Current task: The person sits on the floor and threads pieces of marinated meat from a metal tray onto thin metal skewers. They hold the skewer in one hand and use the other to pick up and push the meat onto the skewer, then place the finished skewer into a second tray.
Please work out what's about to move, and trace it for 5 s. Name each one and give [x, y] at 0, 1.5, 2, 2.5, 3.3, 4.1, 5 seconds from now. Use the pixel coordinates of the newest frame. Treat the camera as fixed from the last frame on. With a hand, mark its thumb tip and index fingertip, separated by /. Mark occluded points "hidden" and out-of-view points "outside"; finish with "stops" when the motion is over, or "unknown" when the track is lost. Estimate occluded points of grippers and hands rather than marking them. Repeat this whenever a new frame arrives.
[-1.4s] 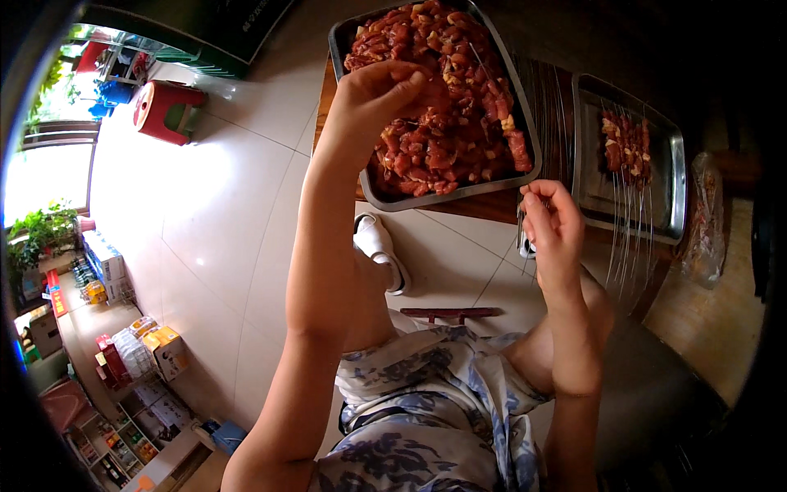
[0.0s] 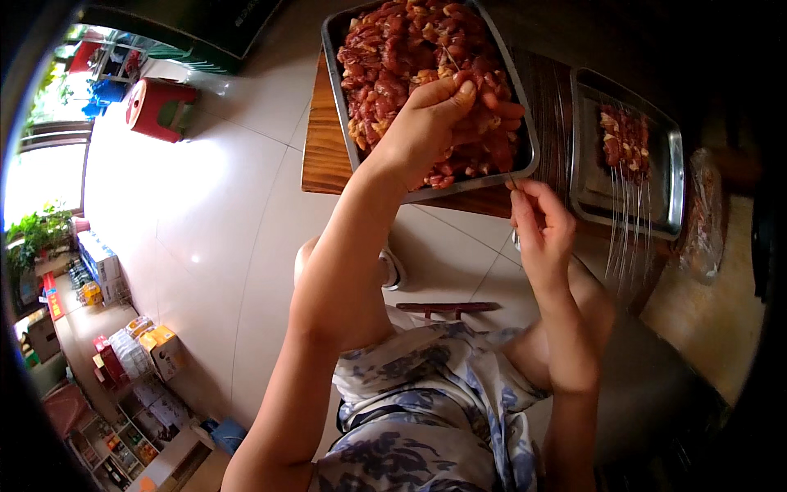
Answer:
thin metal skewer: [488, 133] [647, 161] stops
thin metal skewer: hidden hidden [450, 200] [537, 126] [485, 140] [491, 144] [501, 102]
piece of marinated meat: hidden hidden hidden hidden [421, 61] [463, 90] [496, 88]
left hand: [471, 80]/[497, 93] [401, 50]/[429, 43] [419, 64]/[459, 39] [403, 89]/[414, 66] [406, 52]/[425, 51] [448, 77]/[472, 87] [363, 27]/[363, 22]
right hand: [517, 195]/[513, 187] [534, 179]/[546, 186] [479, 257]/[482, 249] [545, 191]/[530, 178] [516, 201]/[512, 176] [520, 199]/[515, 179] [525, 159]/[519, 160]

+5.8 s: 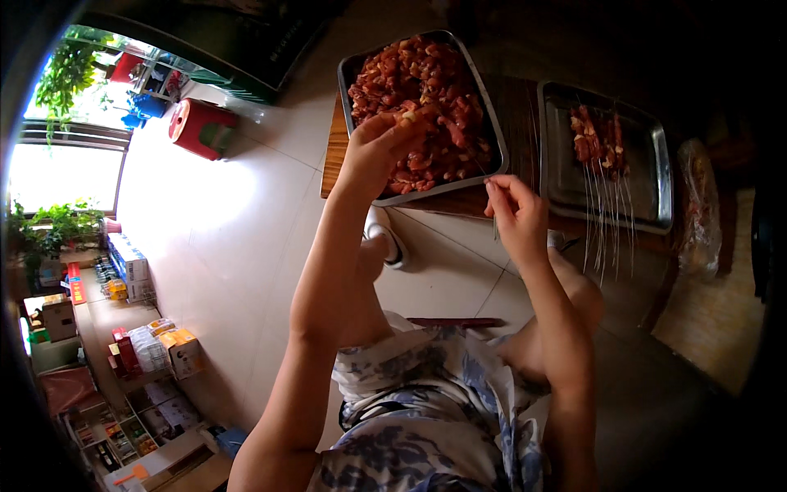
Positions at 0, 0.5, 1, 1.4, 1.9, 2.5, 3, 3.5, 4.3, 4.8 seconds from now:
thin metal skewer: [470, 148] [470, 159] [481, 163] [480, 165] [480, 160] [514, 152] [505, 154] [497, 154] [490, 156] [475, 165]
piece of marinated meat: [460, 137] [459, 149] [471, 152] [470, 154] [475, 152] [508, 153] [499, 155] [493, 156] [487, 159] [473, 169]
piece of fatty meat: [414, 118] [415, 102] [421, 101] [423, 103] [451, 125] [499, 126] [491, 129] [484, 130] [477, 134] [461, 146]
piece of marinated meat: hidden hidden hidden hidden hidden hidden [408, 113] [426, 109] [418, 103] [404, 93]
left hand: [404, 123]/[411, 114] [394, 101]/[404, 96] [412, 93]/[420, 93] [414, 101]/[422, 95] [448, 123]/[452, 128] [421, 122]/[426, 109] [393, 126]/[399, 114] [416, 118]/[411, 104] [413, 106]/[416, 99] [393, 90]/[399, 82]
right hand: [491, 185]/[489, 186] [497, 194]/[494, 191] [506, 200]/[503, 196] [504, 203]/[502, 199] [494, 200]/[488, 197] [516, 184]/[508, 186] [510, 187]/[503, 187] [504, 188]/[498, 189] [500, 193]/[495, 194] [491, 199]/[486, 198]

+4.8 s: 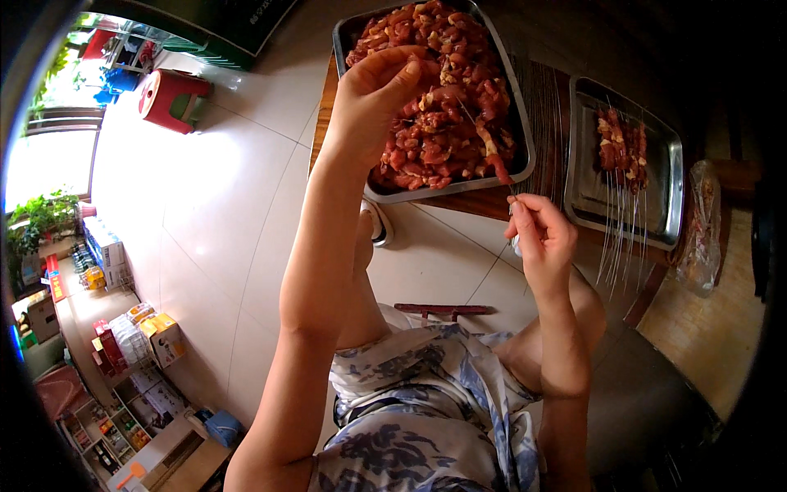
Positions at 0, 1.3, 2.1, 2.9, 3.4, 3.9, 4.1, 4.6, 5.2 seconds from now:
thin metal skewer: [496, 160] [489, 164] [504, 150] [518, 144] [625, 162] [617, 167] [617, 167] [617, 167] hidden
thin metal skewers: hidden hidden hidden hidden hidden hidden hidden [536, 158] [457, 162]
piece of marinated meat: [499, 169] [493, 175] [509, 165] [527, 164] hidden hidden hidden hidden hidden
piece of marinated meat: [427, 69] [447, 83] [490, 101] [503, 98] [623, 128] hidden hidden hidden hidden
left hand: [414, 64]/[419, 55] [435, 72]/[427, 58] [508, 141]/[477, 84] [514, 129]/[524, 123] [443, 72]/[468, 72] [417, 65]/[433, 55] [414, 69]/[430, 54] [425, 63]/[442, 60] [452, 80]/[494, 74]
right hand: [517, 206]/[511, 204] [512, 210]/[505, 210] [517, 204]/[508, 202] [536, 196]/[525, 197] [614, 172]/[622, 169] [527, 182]/[537, 187] [526, 182]/[536, 187] [529, 194]/[539, 197] [490, 225]/[484, 216]

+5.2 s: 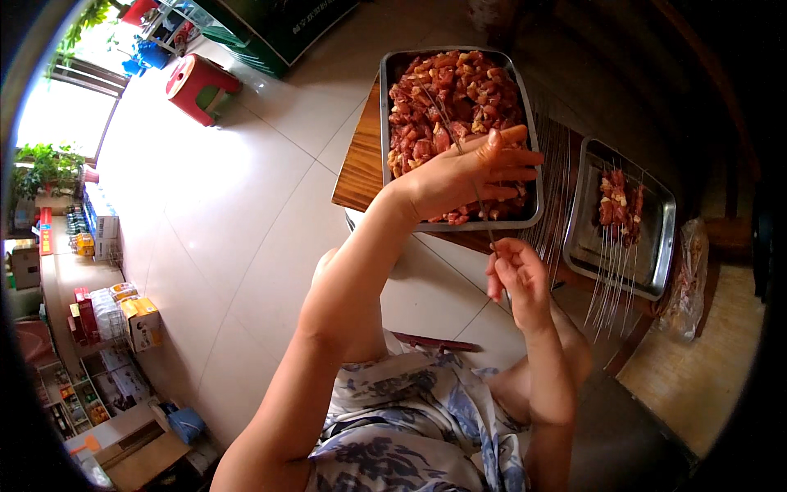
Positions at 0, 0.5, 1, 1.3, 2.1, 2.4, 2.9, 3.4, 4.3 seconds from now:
thin metal skewers: [480, 203] [504, 209] [489, 212] [578, 193] [586, 236] [561, 209] [509, 201] stops
piece of marinated meat: hidden hidden hidden hidden [443, 137] [449, 139] [450, 97] stops
left hand: [493, 133]/[522, 130] [503, 150]/[524, 137] [452, 99]/[503, 100] [427, 84]/[470, 81] [429, 134]/[451, 118] [430, 144]/[440, 134] [453, 108]/[461, 97] [450, 109]/[453, 95] [464, 114]/[458, 94]
right hand: [499, 262]/[494, 253] [514, 257]/[508, 254] [516, 260]/[510, 262] [559, 241]/[558, 236] [580, 236]/[567, 252] [544, 241]/[528, 240] [520, 250]/[520, 228] stops

